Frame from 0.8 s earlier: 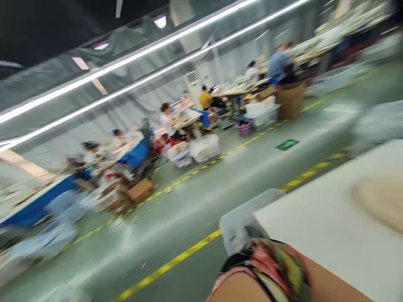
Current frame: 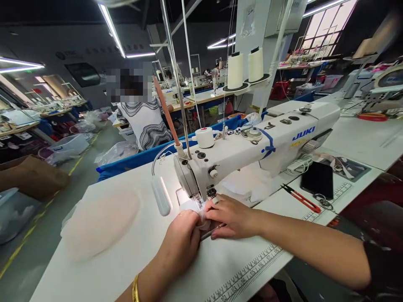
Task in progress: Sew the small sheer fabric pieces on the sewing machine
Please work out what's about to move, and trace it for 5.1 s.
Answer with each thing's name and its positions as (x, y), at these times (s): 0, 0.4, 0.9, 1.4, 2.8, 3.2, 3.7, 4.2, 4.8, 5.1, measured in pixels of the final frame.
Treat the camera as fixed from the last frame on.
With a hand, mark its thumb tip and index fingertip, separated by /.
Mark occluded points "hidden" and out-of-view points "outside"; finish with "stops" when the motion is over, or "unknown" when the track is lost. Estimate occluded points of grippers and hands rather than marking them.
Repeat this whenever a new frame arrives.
left hand: (192, 227)/(197, 232) (195, 216)/(200, 215) (198, 216)/(203, 222) (197, 228)/(205, 237) (194, 216)/(202, 220) (195, 214)/(201, 216) (197, 216)/(198, 214) (185, 215)/(192, 219) (197, 222)/(208, 225) (198, 221)/(207, 225)
right hand: (209, 236)/(207, 222) (207, 208)/(206, 212) (210, 213)/(210, 219) (217, 223)/(214, 227) (215, 211)/(206, 209) (214, 210)/(203, 205) (214, 215)/(205, 218) (220, 212)/(217, 217) (218, 221)/(215, 228) (217, 219)/(216, 226)

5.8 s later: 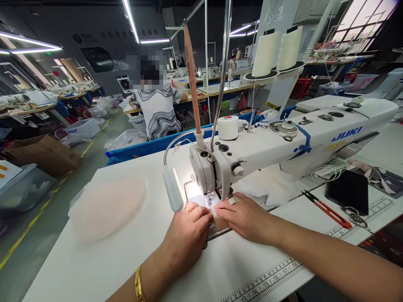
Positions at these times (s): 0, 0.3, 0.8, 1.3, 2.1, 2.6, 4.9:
small sheer pale pink fabric piece: (212, 211) (210, 205) (202, 200) (189, 198) (166, 245) (129, 297) hidden
left hand: (206, 218)/(215, 221) (203, 214)/(212, 216) (199, 191)/(199, 193) (187, 177)/(184, 182) (169, 204)/(162, 209) (124, 266)/(130, 267) (193, 253)/(200, 244)
right hand: (228, 214)/(221, 218) (228, 212)/(218, 213) (225, 203)/(214, 202) (226, 215)/(212, 215) (188, 243)/(175, 247) (148, 258)/(117, 226) (254, 268)/(249, 264)

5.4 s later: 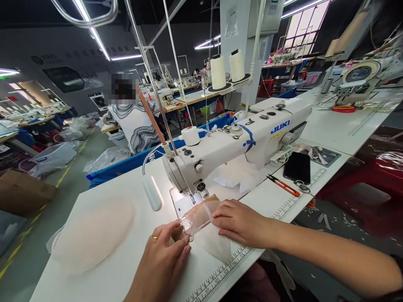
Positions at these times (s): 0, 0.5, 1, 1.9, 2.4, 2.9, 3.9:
small sheer pale pink fabric piece: (207, 230) (200, 231) (202, 244) (203, 241) (203, 242) stops
left hand: (186, 245)/(193, 240) (189, 219)/(179, 230) (187, 222)/(186, 220) (196, 215)/(194, 223) (195, 217)/(192, 225) (195, 218)/(191, 224) (198, 219)/(197, 218)
right hand: (218, 232)/(214, 228) (211, 250)/(207, 240) (196, 223)/(194, 216) (196, 217)/(198, 216) (196, 217)/(199, 219) (196, 217)/(199, 221) (199, 219)/(200, 219)

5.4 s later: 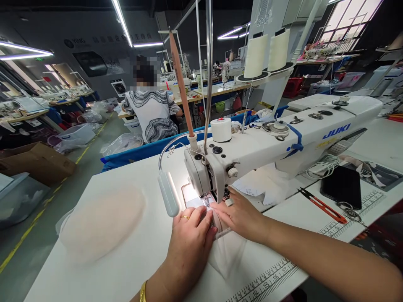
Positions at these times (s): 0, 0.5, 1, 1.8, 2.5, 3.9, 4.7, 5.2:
small sheer pale pink fabric piece: (222, 238) (218, 235) (213, 210) (217, 235) (215, 226) (212, 217) (210, 210) (206, 206)
left hand: (208, 223)/(213, 213) (219, 257)/(216, 220) (203, 222)/(208, 220) (216, 229)/(219, 236) (206, 223)/(216, 224) (203, 223)/(214, 228) (199, 215)/(207, 220) (201, 212)/(202, 214)
right hand: (217, 206)/(214, 212) (219, 234)/(218, 223) (219, 207)/(217, 213) (219, 235)/(224, 238) (219, 230)/(223, 226) (221, 223)/(223, 225) (220, 215)/(217, 213) (220, 213)/(214, 210)

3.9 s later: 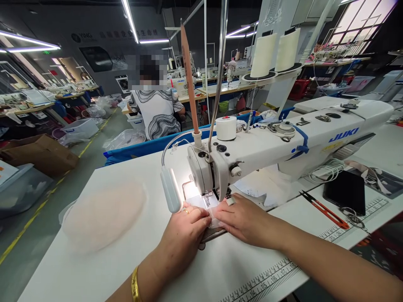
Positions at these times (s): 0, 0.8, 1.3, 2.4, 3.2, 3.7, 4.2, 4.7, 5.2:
small sheer pale pink fabric piece: (212, 216) (210, 208) (207, 204) (215, 220) (212, 217) (210, 212) (206, 204) (196, 220) (198, 233)
left hand: (203, 221)/(213, 226) (199, 213)/(207, 218) (201, 210)/(202, 212) (210, 226)/(214, 231) (204, 231)/(216, 238) (202, 217)/(213, 220) (200, 212)/(204, 206) (194, 235)/(192, 247) (185, 215)/(185, 223)
right hand: (221, 222)/(223, 224) (220, 213)/(217, 212) (220, 212)/(214, 209) (226, 221)/(225, 224) (225, 221)/(223, 227) (226, 215)/(218, 218) (227, 208)/(212, 204) (211, 236)/(193, 233) (219, 261)/(208, 269)

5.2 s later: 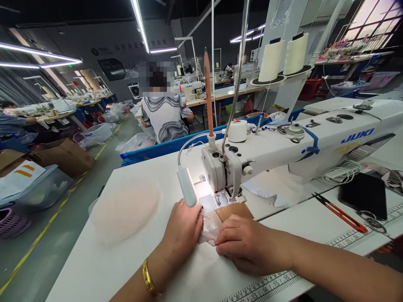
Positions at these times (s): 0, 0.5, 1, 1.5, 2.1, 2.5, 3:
small sheer pale pink fabric piece: (210, 228) (219, 222) (224, 227) (225, 226) (224, 227) (225, 228) (250, 266)
left hand: (197, 211)/(198, 218) (207, 215)/(213, 211) (212, 213)/(222, 207) (213, 212)/(221, 209) (212, 211)/(220, 213) (213, 211)/(221, 213) (244, 255)/(233, 263)
right hand: (231, 254)/(221, 261) (226, 215)/(225, 219) (227, 216)/(229, 223) (226, 215)/(230, 223) (225, 215)/(230, 224) (227, 217)/(223, 216) (251, 262)/(254, 257)

